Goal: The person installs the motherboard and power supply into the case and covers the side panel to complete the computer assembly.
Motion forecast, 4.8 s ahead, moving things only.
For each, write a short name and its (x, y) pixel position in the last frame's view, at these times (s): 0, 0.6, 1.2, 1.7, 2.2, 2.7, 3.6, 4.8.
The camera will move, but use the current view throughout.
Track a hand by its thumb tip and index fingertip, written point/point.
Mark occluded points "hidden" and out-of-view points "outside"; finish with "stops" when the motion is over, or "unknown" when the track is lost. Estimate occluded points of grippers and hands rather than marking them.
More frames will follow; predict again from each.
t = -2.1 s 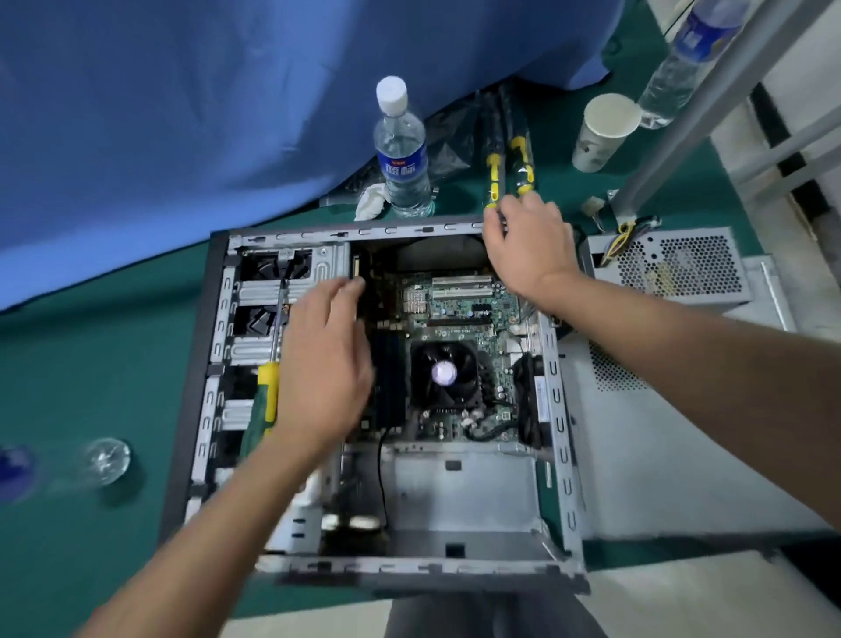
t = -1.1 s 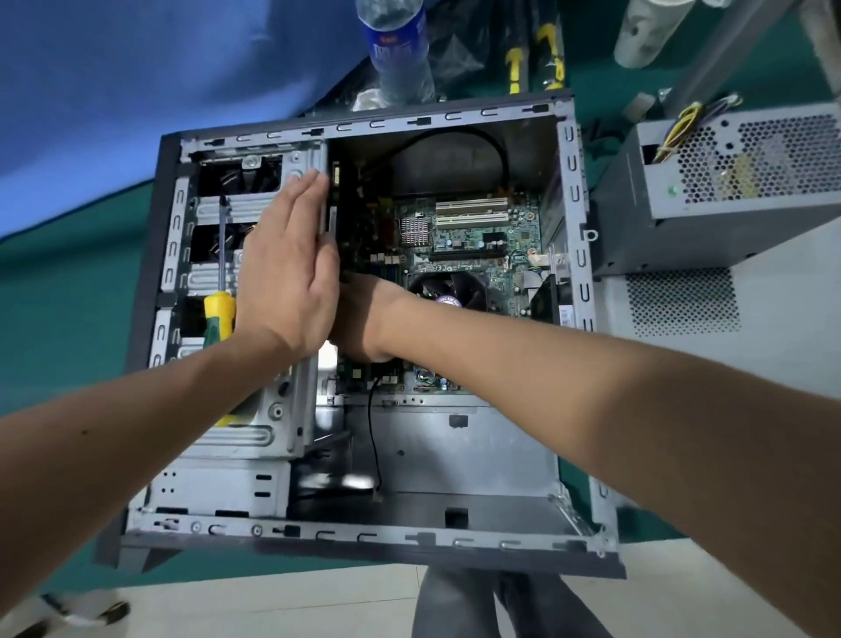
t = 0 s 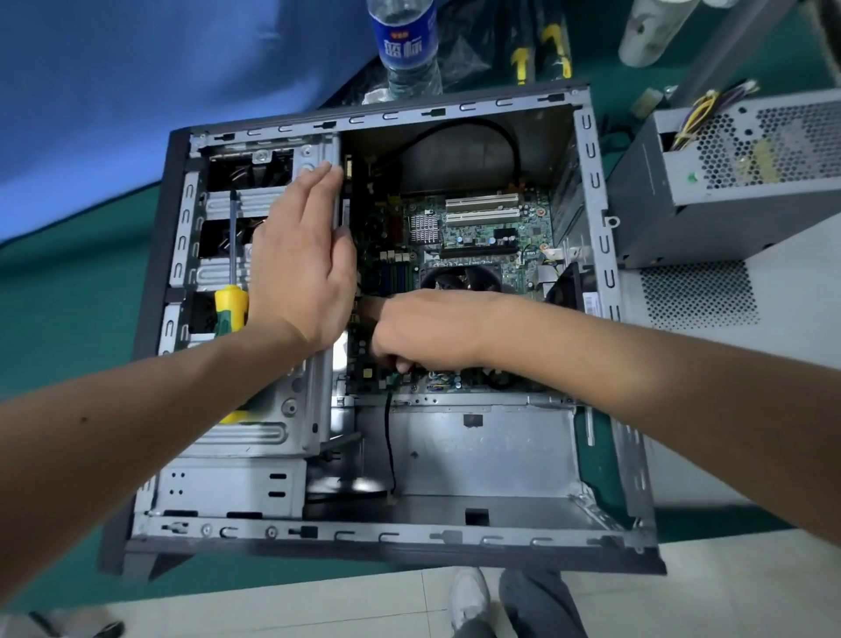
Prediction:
thin black wire with small plug: (389, 408) (383, 410) (372, 410) (370, 411) (359, 418) (358, 420) (358, 424) (391, 399)
left hand: (340, 226)/(331, 165) (329, 215)/(333, 164) (328, 210)/(331, 164) (330, 213)/(334, 166) (331, 213)/(334, 166) (331, 215)/(333, 167) (332, 215)/(332, 165) (337, 222)/(334, 170)
right hand: (410, 343)/(408, 357) (385, 348)/(387, 351) (377, 361)/(383, 355) (369, 370)/(378, 361) (363, 368)/(367, 370) (357, 362)/(355, 373) (353, 372)/(349, 373) (529, 263)/(535, 243)

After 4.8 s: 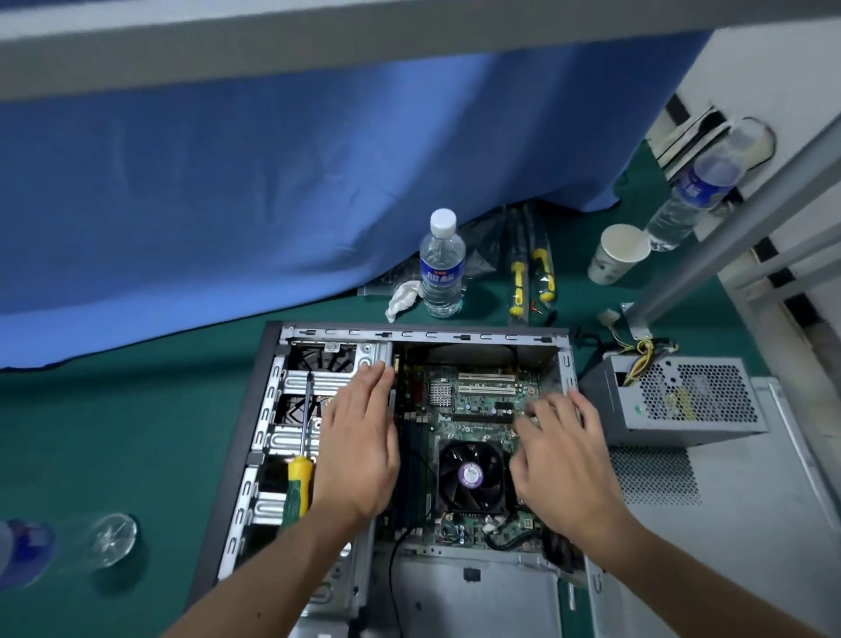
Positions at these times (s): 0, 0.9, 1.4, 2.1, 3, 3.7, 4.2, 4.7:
black SATA data cable: (587, 342) (587, 342) (544, 320) (530, 311) (635, 200) (654, 269) outside (823, 479)
black multi-wire drive power cable: hidden hidden hidden (559, 328) (636, 341) (523, 481) (590, 531) (512, 572)
left hand: (387, 414)/(386, 368) (403, 334)/(397, 317) (402, 335)/(395, 323) (404, 336)/(398, 326) (433, 369)/(422, 331) (577, 383)/(599, 395) (712, 410)/(717, 447) (712, 411)/(686, 472)
right hand: (524, 454)/(529, 434) (556, 376)/(534, 360) (573, 378)/(531, 328) (564, 314)/(568, 312) (660, 235)/(672, 261) (620, 330)/(648, 357) (792, 394)/(803, 416) (732, 455)/(735, 318)

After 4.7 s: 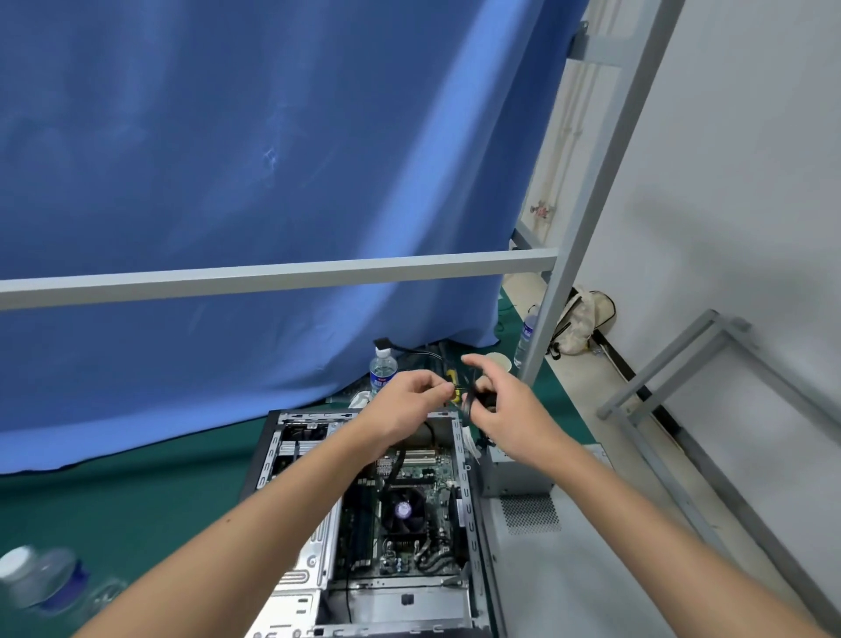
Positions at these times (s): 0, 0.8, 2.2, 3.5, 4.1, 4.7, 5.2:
black SATA data cable: (467, 388) (405, 419) (400, 469) (421, 494) (412, 476) (382, 441) (372, 443)
black multi-wire drive power cable: (401, 450) (373, 437) (267, 475) (317, 477) (295, 465) stops
left hand: (452, 382)/(447, 401) (382, 372)/(388, 382) (345, 435)/(341, 445) (310, 438)/(305, 425) (275, 413)/(268, 434) stops
right hand: (465, 400)/(457, 357) (407, 399)/(386, 373) (399, 436)/(395, 416) (412, 442)/(404, 439) (399, 437)/(393, 431) (370, 445)/(370, 435) (367, 443)/(364, 437)

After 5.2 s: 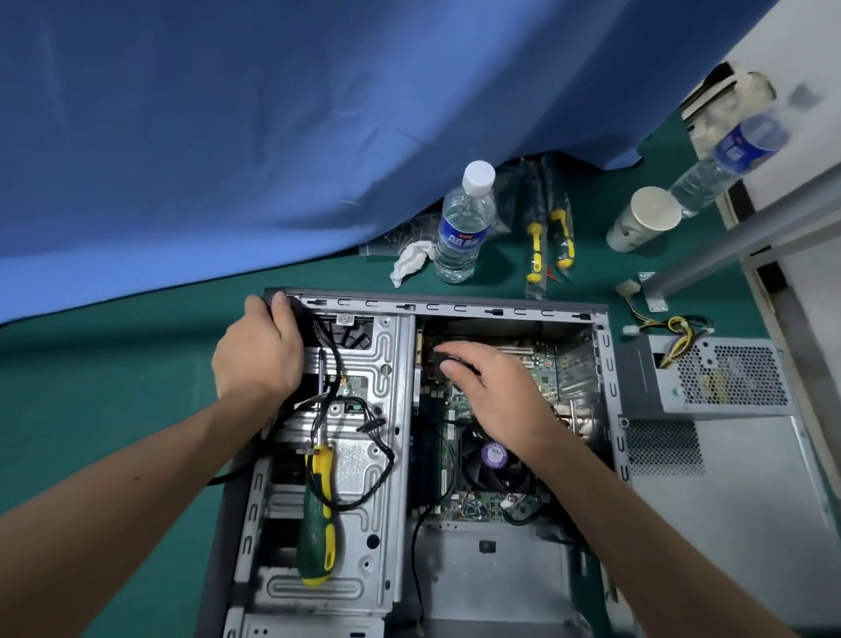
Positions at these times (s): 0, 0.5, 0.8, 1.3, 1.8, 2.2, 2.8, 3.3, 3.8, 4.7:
black SATA data cable: (453, 362) (463, 360) (465, 363) (497, 384) (475, 384) (469, 368) (445, 358) (465, 401) (466, 398) (472, 402)
right hand: (445, 360)/(435, 343) (436, 359)/(426, 348) (442, 361)/(435, 352) (480, 377)/(474, 363) (459, 378)/(454, 381) (449, 363)/(445, 366) (433, 358)/(430, 358) (428, 353)/(423, 359) stops

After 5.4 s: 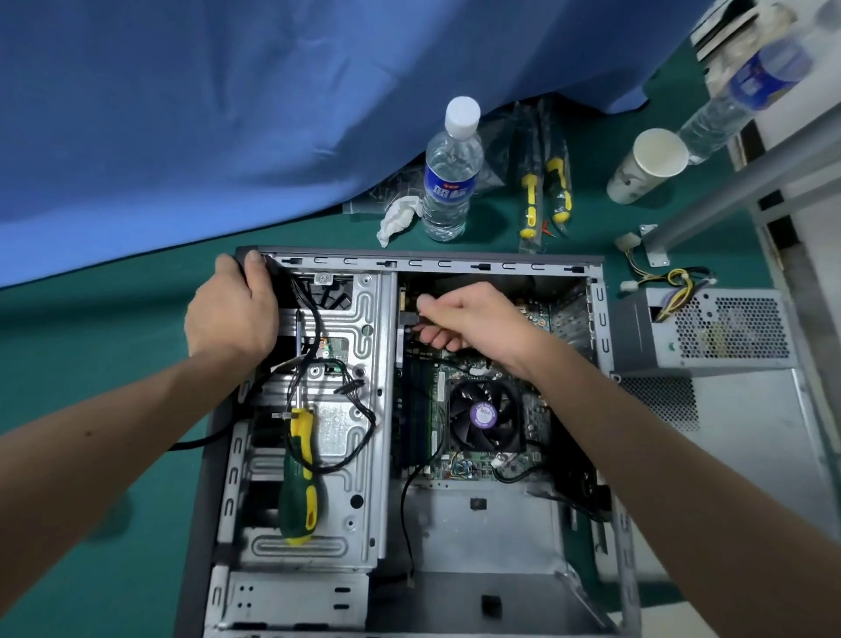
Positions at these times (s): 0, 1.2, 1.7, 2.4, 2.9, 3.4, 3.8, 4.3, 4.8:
black SATA data cable: (453, 364) (488, 344) (481, 345) (477, 356) stops
right hand: (426, 298)/(421, 322) (460, 329)/(438, 317) (444, 327)/(434, 316) (452, 346)/(450, 352) (433, 351)/(433, 340) (433, 348)/(429, 336) (434, 350)/(431, 335) (438, 350)/(435, 339) (440, 347)/(432, 343)

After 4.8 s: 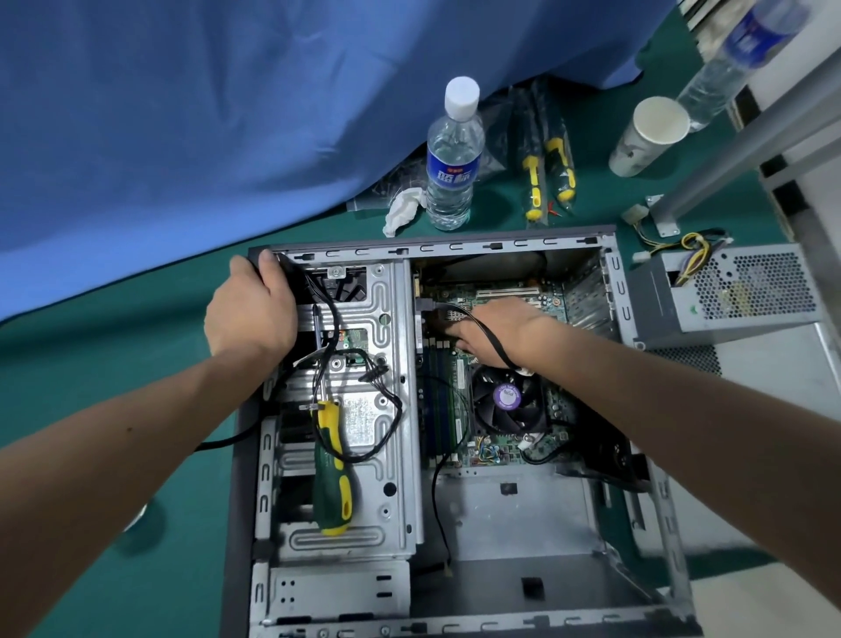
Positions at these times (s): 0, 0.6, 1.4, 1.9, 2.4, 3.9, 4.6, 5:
right hand: (457, 333)/(448, 331) (464, 312)/(471, 312) (449, 316)/(448, 321) (441, 316)/(447, 318) (446, 300)/(445, 298) (447, 303)/(441, 312) (445, 302)/(447, 302) (449, 314)/(457, 328)

